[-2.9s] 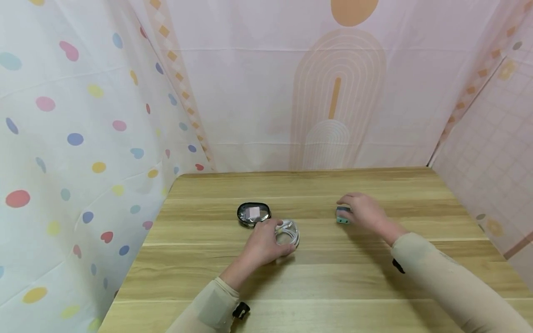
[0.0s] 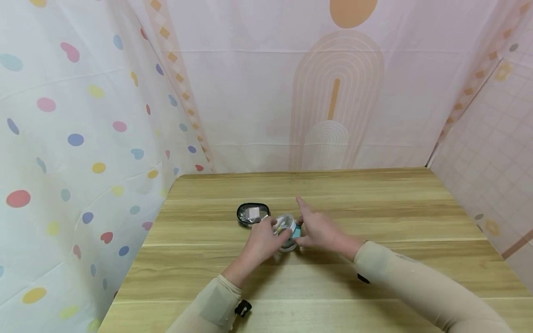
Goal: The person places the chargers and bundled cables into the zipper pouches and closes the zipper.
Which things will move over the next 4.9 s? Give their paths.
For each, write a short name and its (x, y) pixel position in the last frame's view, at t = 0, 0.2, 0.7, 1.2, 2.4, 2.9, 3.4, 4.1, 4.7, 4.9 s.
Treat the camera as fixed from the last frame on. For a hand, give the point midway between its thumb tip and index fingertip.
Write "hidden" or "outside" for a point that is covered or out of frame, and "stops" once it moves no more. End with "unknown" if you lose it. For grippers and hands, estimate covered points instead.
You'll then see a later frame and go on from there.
teal charger: (297, 232) (294, 231) (283, 229) (284, 229) (288, 234) (289, 232) (289, 228) (290, 224) (295, 209) (295, 208)
white clear zipper pouch with coiled cable: (286, 233) (285, 233) (285, 233) (286, 233) (287, 236) (290, 233) (288, 230) (288, 227) (292, 211) (293, 211)
left hand: (271, 226) (271, 226) (272, 226) (273, 228) (267, 224) (279, 232) (276, 236) (279, 238) (284, 221) (284, 220)

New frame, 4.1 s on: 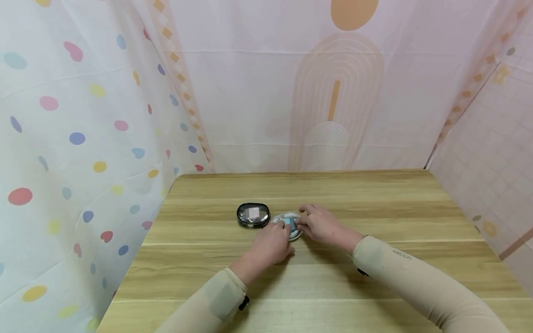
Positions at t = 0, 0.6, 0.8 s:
teal charger: (290, 224) (295, 209) (295, 208)
white clear zipper pouch with coiled cable: (287, 227) (292, 211) (293, 211)
left hand: (279, 238) (284, 221) (283, 221)
right hand: (284, 223) (290, 210) (290, 209)

